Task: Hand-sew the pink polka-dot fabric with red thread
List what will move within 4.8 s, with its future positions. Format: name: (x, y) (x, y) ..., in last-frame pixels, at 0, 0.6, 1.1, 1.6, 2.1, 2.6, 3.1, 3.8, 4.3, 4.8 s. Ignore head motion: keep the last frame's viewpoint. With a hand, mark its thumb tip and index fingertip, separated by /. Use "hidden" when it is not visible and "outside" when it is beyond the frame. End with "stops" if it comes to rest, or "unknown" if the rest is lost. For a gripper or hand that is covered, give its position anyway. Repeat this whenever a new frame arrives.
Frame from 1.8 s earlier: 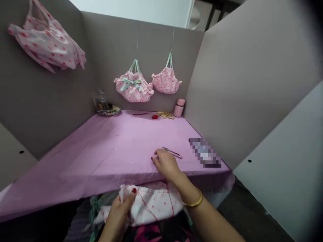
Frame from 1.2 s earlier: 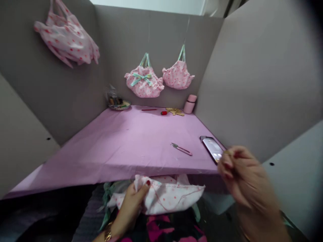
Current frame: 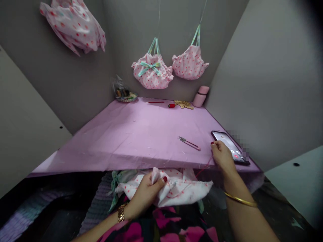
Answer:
pink polka-dot fabric: (176, 188) (173, 187) (165, 178) (165, 189) stops
sewing needle with red thread: (212, 143) (212, 140) (170, 149) (169, 180) (170, 179) (164, 183) (165, 182) (166, 185) stops
left hand: (166, 177)/(165, 182) (164, 176)/(163, 180) (153, 164)/(155, 166) (163, 178)/(164, 183) (162, 179)/(166, 182) (161, 179)/(164, 184) (161, 179)/(166, 181) (161, 182)/(165, 184) (161, 182)/(162, 185) (163, 183)/(163, 184)
right hand: (212, 144)/(211, 146) (214, 142)/(212, 141) (168, 150)/(168, 148) (170, 180)/(172, 186) (175, 179)/(171, 185) (171, 187)/(161, 184) (171, 187)/(161, 182) (169, 188)/(163, 179) (169, 188)/(164, 190) (169, 187)/(166, 192)

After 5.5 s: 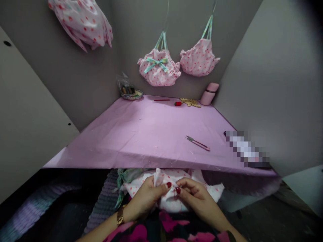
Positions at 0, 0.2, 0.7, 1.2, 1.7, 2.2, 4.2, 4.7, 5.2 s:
pink polka-dot fabric: (172, 192) (172, 192) (172, 192) (172, 192) (172, 192) (171, 192) (178, 190) stops
sewing needle with red thread: (175, 187) (175, 187) (175, 186) (175, 186) (175, 186) (173, 184) hidden hidden (213, 191)
left hand: (172, 185)/(172, 187) (172, 185)/(172, 188) (170, 183)/(169, 186) (171, 184)/(169, 186) (170, 183)/(171, 186) (172, 185)/(174, 190) (166, 176)/(166, 182) (164, 174)/(166, 180) (168, 177)/(171, 183)
right hand: (177, 188)/(175, 192) (177, 188)/(174, 192) (176, 189)/(172, 192) (176, 189)/(171, 192) (176, 189)/(174, 193) (176, 183)/(171, 180) unknown

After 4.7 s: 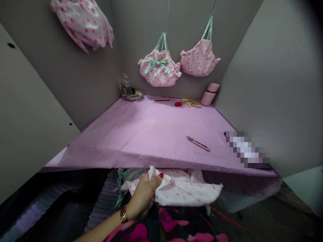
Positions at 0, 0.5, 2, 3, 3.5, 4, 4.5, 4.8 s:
sewing needle with red thread: hidden (212, 191) (179, 182) (173, 182) (172, 183) (172, 183) (175, 186) (175, 186)
left hand: (164, 174)/(165, 180) (168, 177)/(171, 183) (167, 177)/(170, 183) (168, 178)/(172, 183) (168, 178)/(171, 185) (169, 179)/(171, 185) (170, 180)/(171, 188) (170, 181)/(170, 187)

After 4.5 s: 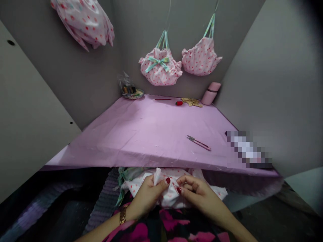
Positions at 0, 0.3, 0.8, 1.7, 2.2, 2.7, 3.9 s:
right hand: (178, 188)/(175, 188) (179, 188)/(173, 189) (181, 188)/(176, 191) (178, 188)/(174, 174) (177, 188)/(175, 193) (177, 187)/(177, 194) (176, 186)/(174, 189)

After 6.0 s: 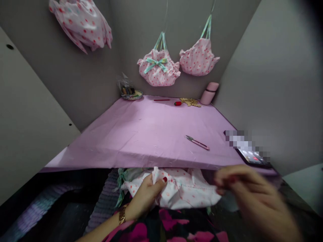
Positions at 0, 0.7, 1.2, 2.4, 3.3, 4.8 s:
pink polka-dot fabric: (178, 190) (171, 190) (171, 190) (171, 191) (171, 191) (177, 191)
sewing needle with red thread: (217, 179) (173, 183) (174, 184) (174, 184) (174, 185) (257, 178)
left hand: (167, 178)/(168, 179) (169, 180)/(168, 184) (169, 181)/(171, 182) (170, 182)/(171, 186) (171, 184)/(172, 189) (168, 181)/(170, 186)
right hand: (212, 177)/(206, 178) (176, 186)/(171, 188) (176, 185)/(171, 174) (176, 187)/(174, 191) (176, 186)/(173, 190) (269, 165)/(258, 169)

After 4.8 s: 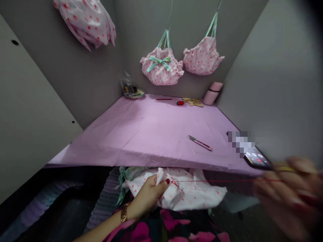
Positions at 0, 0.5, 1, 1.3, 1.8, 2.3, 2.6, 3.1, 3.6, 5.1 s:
pink polka-dot fabric: (180, 191) (181, 190) (180, 190) (173, 190) (174, 190) (173, 190) (173, 190) (173, 190) (173, 191) (181, 190)
sewing needle with red thread: (263, 180) (219, 181) (189, 182) (176, 182) (175, 182) (174, 183) (174, 183) (174, 183) (175, 183) hidden

